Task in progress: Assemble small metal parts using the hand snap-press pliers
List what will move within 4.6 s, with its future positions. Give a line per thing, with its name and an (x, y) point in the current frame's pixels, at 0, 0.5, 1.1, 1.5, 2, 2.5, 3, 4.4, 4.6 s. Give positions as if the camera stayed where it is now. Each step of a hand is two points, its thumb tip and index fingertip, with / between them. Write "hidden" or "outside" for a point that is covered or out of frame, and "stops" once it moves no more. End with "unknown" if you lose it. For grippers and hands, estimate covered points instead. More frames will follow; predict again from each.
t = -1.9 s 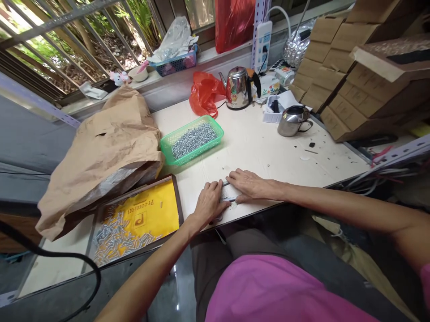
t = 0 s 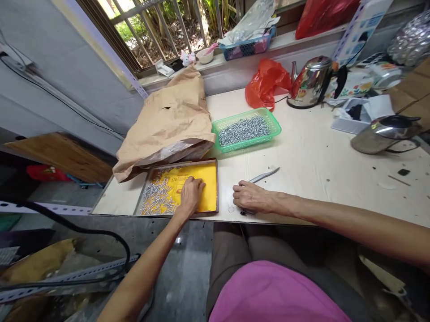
left hand: (203, 183)/(203, 184) (198, 183)/(200, 185) (250, 200)/(243, 206) (251, 202)/(242, 207) (253, 207)/(245, 210) (254, 208)/(245, 211) (250, 207)/(242, 214) (271, 192)/(274, 182) (285, 208)/(288, 196)
right hand: (242, 205)/(244, 207) (247, 133)/(241, 124) (276, 202)/(268, 200) (280, 201)/(270, 201) (278, 202)/(272, 203) (274, 206)/(264, 174) (272, 204)/(271, 183) (275, 184)/(272, 177) (276, 172)/(273, 170)

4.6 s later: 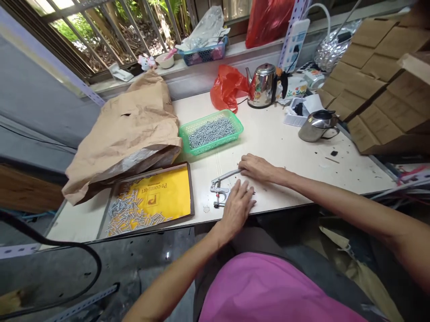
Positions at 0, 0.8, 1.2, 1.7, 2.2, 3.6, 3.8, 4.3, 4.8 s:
silver snap-press pliers: (223, 188) (223, 188) (223, 198) (223, 198) (225, 189) (231, 190) (230, 190) (231, 187) (239, 183)
right hand: (242, 169)/(240, 168) (203, 196)/(204, 200) (204, 131)/(203, 126) (227, 179)/(224, 178) (241, 192)/(239, 194) (248, 196)/(235, 169) (246, 195)/(236, 170) (244, 189)/(243, 177) (246, 186)/(245, 179)

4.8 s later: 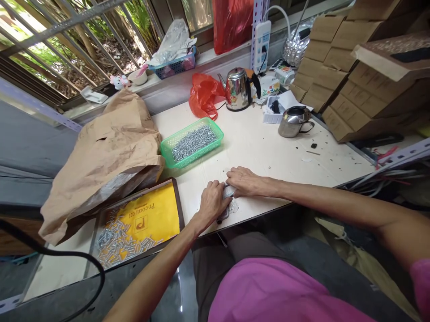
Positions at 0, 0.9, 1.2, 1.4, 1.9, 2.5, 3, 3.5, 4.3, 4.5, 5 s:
silver snap-press pliers: (228, 191) (217, 202) (221, 198) (219, 205) (220, 213) (218, 206) stops
left hand: (230, 198)/(226, 190) (253, 217)/(249, 202) (257, 233)/(251, 221) (222, 247)/(222, 242) (126, 239)/(131, 240) (145, 225)/(146, 225) (212, 215)/(209, 220) (216, 214)/(211, 221) (218, 217)/(214, 222) (218, 218)/(214, 222) (218, 218)/(212, 226)
right hand: (235, 194)/(233, 187) (227, 177)/(227, 177) (211, 217)/(215, 217) (208, 219)/(212, 222) (193, 149)/(191, 144) (235, 207)/(235, 207) (240, 203)/(242, 207) (241, 202)/(242, 206) (236, 212)/(223, 182) (235, 211)/(224, 184) (236, 208)/(229, 189)

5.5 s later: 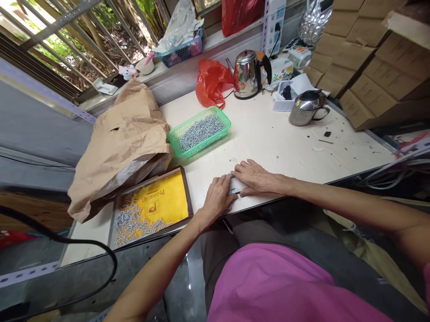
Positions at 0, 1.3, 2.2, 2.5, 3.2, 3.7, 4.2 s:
silver snap-press pliers: (233, 186) (222, 192) (224, 201) (224, 201) (225, 193) stops
left hand: (235, 196)/(234, 177) (260, 205)/(256, 190) (193, 204)/(197, 200) (138, 217)/(142, 217) (163, 195)/(164, 196) (218, 198)/(214, 202) (221, 200)/(218, 207)
right hand: (242, 194)/(236, 177) (233, 166)/(234, 166) (195, 133)/(194, 129) (210, 154)/(205, 151) (244, 194)/(241, 193) stops

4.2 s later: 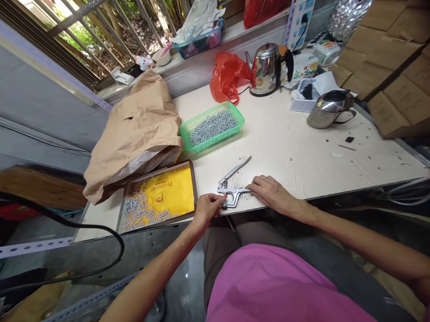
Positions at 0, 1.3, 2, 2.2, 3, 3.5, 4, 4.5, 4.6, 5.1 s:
silver snap-press pliers: (232, 189) (232, 188) (231, 189) (240, 184) (243, 183) (228, 190) (231, 189) (235, 188) (225, 188) (234, 186)
left hand: (227, 197)/(224, 203) (227, 200)/(225, 207) (227, 197)/(226, 196) (242, 195)/(238, 179) (245, 189)/(241, 182) (259, 199)/(256, 194) unknown
right hand: (253, 192)/(248, 191) (252, 195)/(239, 167) (251, 188)/(248, 177) (250, 188)/(247, 177) (249, 185)/(247, 178) (247, 167)/(247, 169) unknown

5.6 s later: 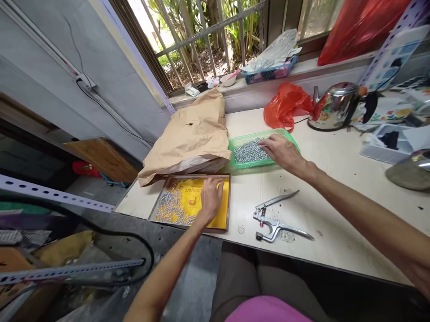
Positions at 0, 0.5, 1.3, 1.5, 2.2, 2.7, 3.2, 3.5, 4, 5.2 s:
small metal pin: hidden hidden hidden hidden hidden hidden (228, 201) (262, 223) (263, 226) (263, 234)
left hand: (223, 185)/(225, 184) (221, 179)/(215, 179) (218, 200)/(213, 198) (221, 197)/(220, 195) (223, 201)/(225, 201) (217, 203)/(217, 204) (228, 203)/(229, 204) (266, 224)/(258, 228) (268, 226)/(261, 230) (268, 236)/(261, 241)
right hand: (261, 150)/(257, 150) (273, 186)/(266, 182) (299, 218)/(289, 212) (305, 228)/(295, 222) (304, 236)/(295, 230) (306, 236)/(295, 229) (301, 230)/(294, 226) (301, 229)/(295, 227) (301, 228)/(296, 228) (297, 234)/(284, 198)

